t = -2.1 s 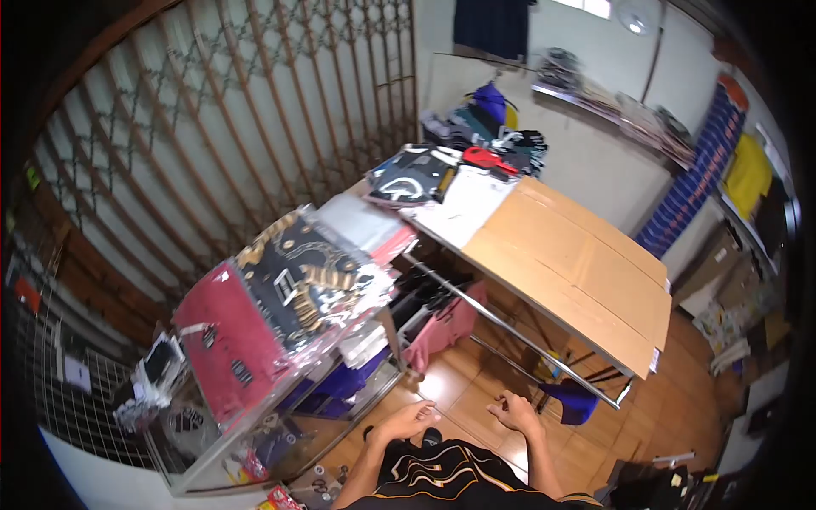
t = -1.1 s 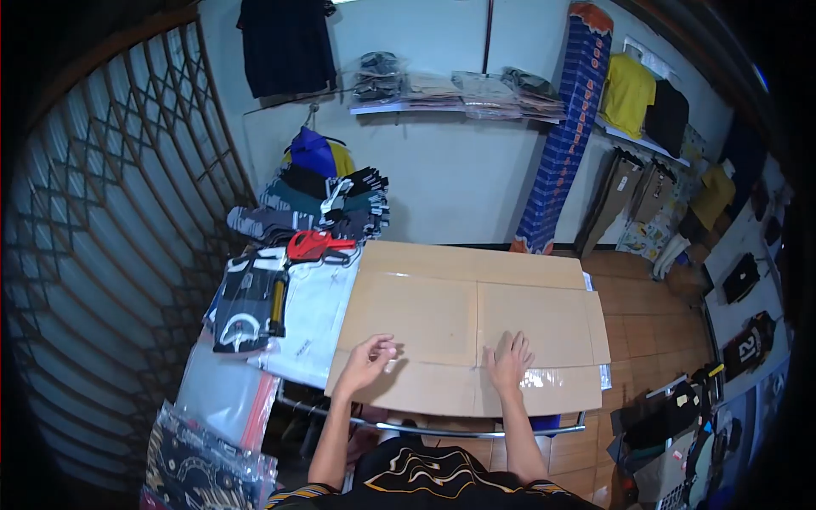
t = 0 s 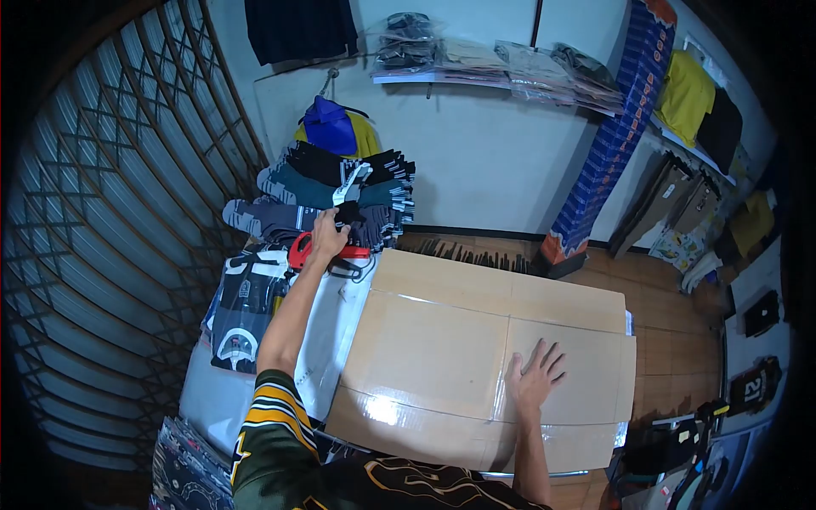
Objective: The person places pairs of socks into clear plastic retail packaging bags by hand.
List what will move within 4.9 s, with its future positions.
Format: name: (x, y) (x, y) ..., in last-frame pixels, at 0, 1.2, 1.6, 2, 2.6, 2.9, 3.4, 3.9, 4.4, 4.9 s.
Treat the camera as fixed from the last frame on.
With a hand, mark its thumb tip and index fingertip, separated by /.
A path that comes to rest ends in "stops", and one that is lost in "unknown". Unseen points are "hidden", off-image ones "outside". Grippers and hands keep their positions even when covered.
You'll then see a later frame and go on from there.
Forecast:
black, grey and white pair of grip socks: (348, 194) (351, 208) (377, 301) (445, 372) (448, 373) (445, 372) (451, 373) stops
left hand: (346, 227)/(337, 209) (322, 215)/(319, 214) (391, 330)/(389, 323) (495, 407)/(492, 394) (428, 376)/(401, 360) (409, 348)/(380, 333) (417, 339)/(407, 333) (411, 344)/(401, 332) (440, 387)/(417, 370) (437, 389)/(422, 375)

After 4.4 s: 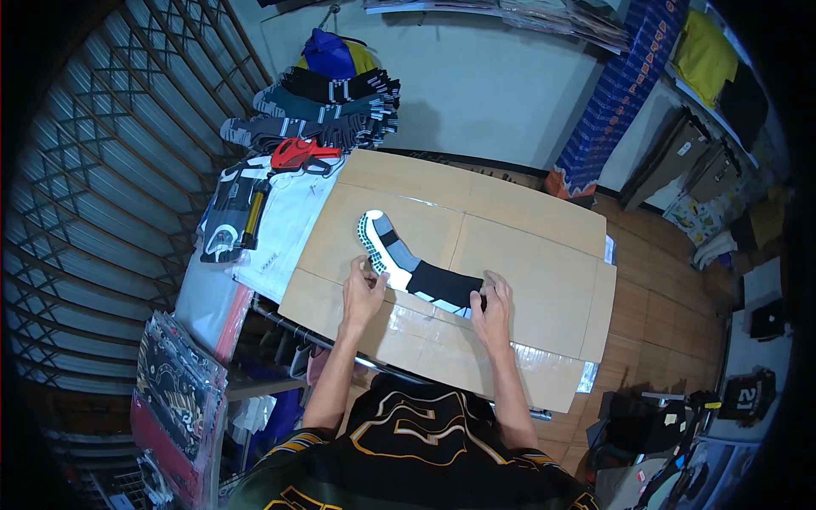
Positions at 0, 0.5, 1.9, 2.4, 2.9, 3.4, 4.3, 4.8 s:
left hand: (383, 274)/(363, 255) (381, 276)/(369, 261) (371, 226)/(368, 219) (377, 225)/(374, 214) (390, 232)/(385, 219) (436, 304)/(437, 286) (429, 311)/(433, 277) (398, 318)/(377, 294)
right hand: (476, 294)/(481, 297) (477, 289)/(482, 292) (398, 285)/(408, 266) (395, 287)/(409, 258) (475, 298)/(489, 287) (455, 299)/(463, 291) (439, 301)/(449, 281) (441, 304)/(449, 280)

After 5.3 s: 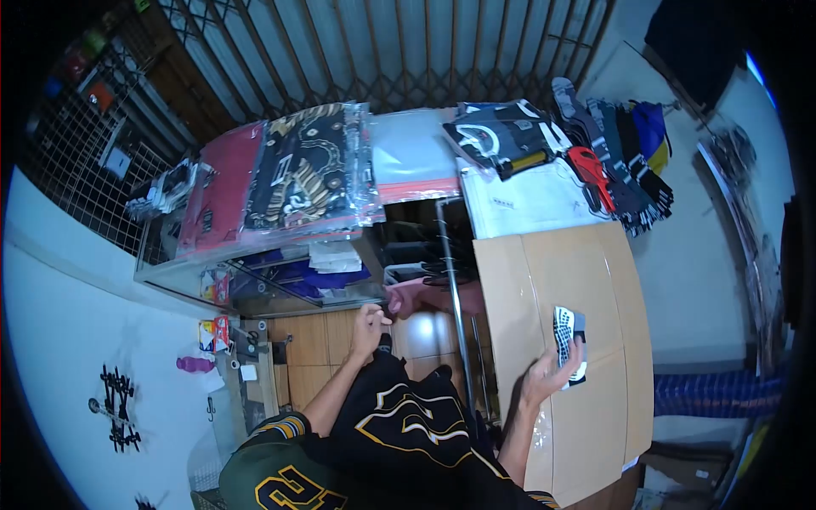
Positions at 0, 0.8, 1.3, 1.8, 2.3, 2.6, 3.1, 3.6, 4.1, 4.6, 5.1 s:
clear plastic bag with white header: hidden hidden hidden hidden hidden hidden hidden (292, 267) (322, 308) (382, 315) (474, 332)
left hand: (383, 312)/(381, 308) (294, 243)/(287, 242) (287, 246)/(279, 247) (280, 248)/(275, 248) (280, 250)/(280, 248) (279, 250)/(277, 249) (284, 254)/(278, 246) (283, 264)/(282, 261) (307, 308)/(313, 306) (350, 276)/(354, 273) (424, 297)/(430, 295)
right hand: (551, 351)/(571, 340) (467, 310)/(489, 295) stops

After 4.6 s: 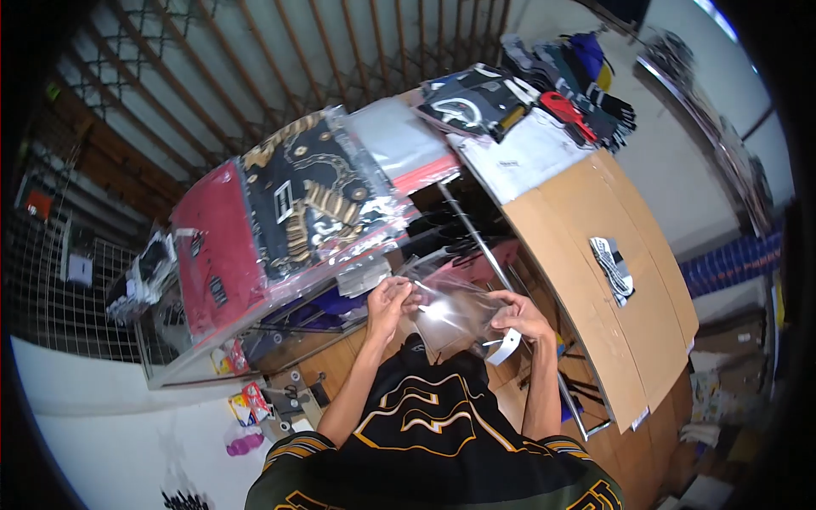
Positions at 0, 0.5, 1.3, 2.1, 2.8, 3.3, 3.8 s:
black, grey and white pair of grip socks: (612, 270) (612, 270) (620, 278) (629, 302) (629, 296) stops
clear plastic bag with white header: (454, 310) (548, 286) (574, 233) (602, 223) (608, 224) (614, 229) (614, 229)
left hand: (406, 285)/(406, 281) (498, 273)/(499, 269) (569, 274)/(536, 242) (591, 257)/(590, 233) (597, 268)/(598, 249) (601, 270)/(600, 261) (603, 265)/(601, 261)
right hand: (492, 325)/(487, 296) (588, 277)/(598, 263) (618, 300)/(629, 286) (623, 319)/(637, 309) (622, 305)/(640, 302) stops

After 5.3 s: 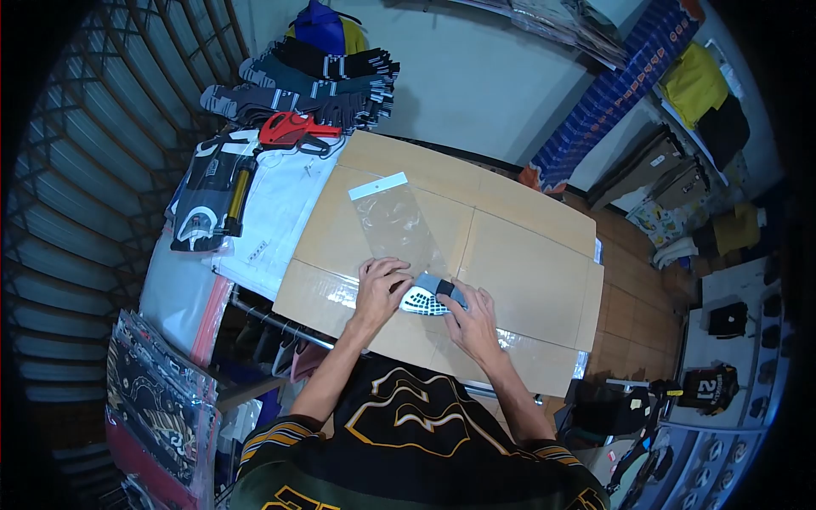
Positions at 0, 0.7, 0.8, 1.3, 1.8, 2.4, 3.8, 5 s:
black, grey and white pair of grip socks: (439, 298) (443, 299) (443, 299) (440, 297) (430, 286) (423, 288) (387, 230) (397, 234)
left hand: (411, 284)/(409, 279) (409, 279)/(405, 276) (408, 277)/(403, 275) (409, 280)/(405, 277) (412, 284)/(408, 278) (403, 298)/(376, 259) (397, 297)/(373, 262) (379, 280)/(383, 275)
right hand: (450, 317)/(443, 296) (448, 316)/(441, 299) (447, 317)/(440, 300) (444, 316)/(439, 297) (422, 302)/(430, 280) (426, 320)/(443, 292) (412, 295)/(405, 277) (440, 266)/(433, 264)

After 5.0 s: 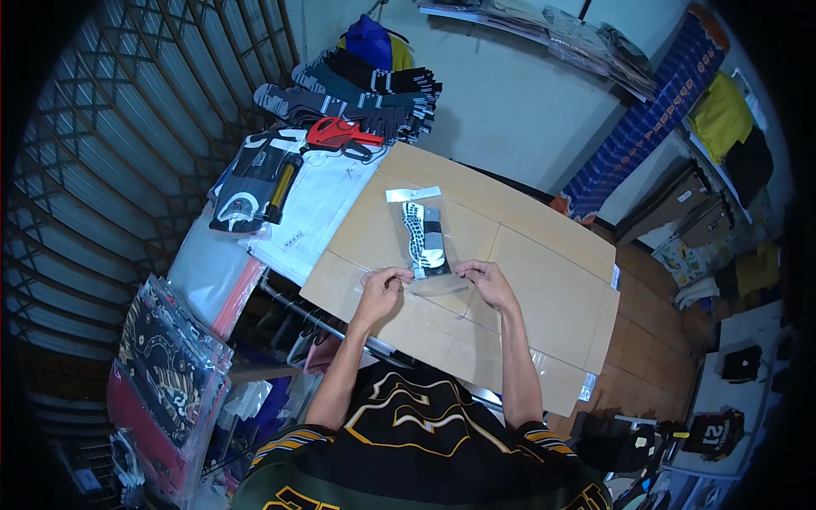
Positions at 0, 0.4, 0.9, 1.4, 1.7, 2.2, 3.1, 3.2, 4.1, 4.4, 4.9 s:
black, grey and white pair of grip socks: (426, 238) (431, 243) (434, 250) (467, 277) (484, 288) (514, 319) (499, 313) stops
clear plastic bag with white header: (425, 238) (429, 240) (432, 245) (466, 271) (482, 280) (513, 323) (498, 328) stops
left hand: (404, 278)/(409, 274) (409, 277)/(406, 280) (406, 277)/(406, 281) (445, 316)/(447, 298) (461, 317)/(467, 304) (499, 294)/(488, 296) (465, 285)/(459, 285) (458, 284)/(451, 283) (439, 286)/(433, 286) (440, 285)/(434, 285) (461, 278)/(466, 270)
right hand: (462, 273)/(457, 270) (458, 280)/(460, 278) (462, 271)/(464, 281) (489, 297)/(490, 311) (507, 300)/(507, 307) (520, 299)/(529, 283) (473, 312)/(483, 286) stops

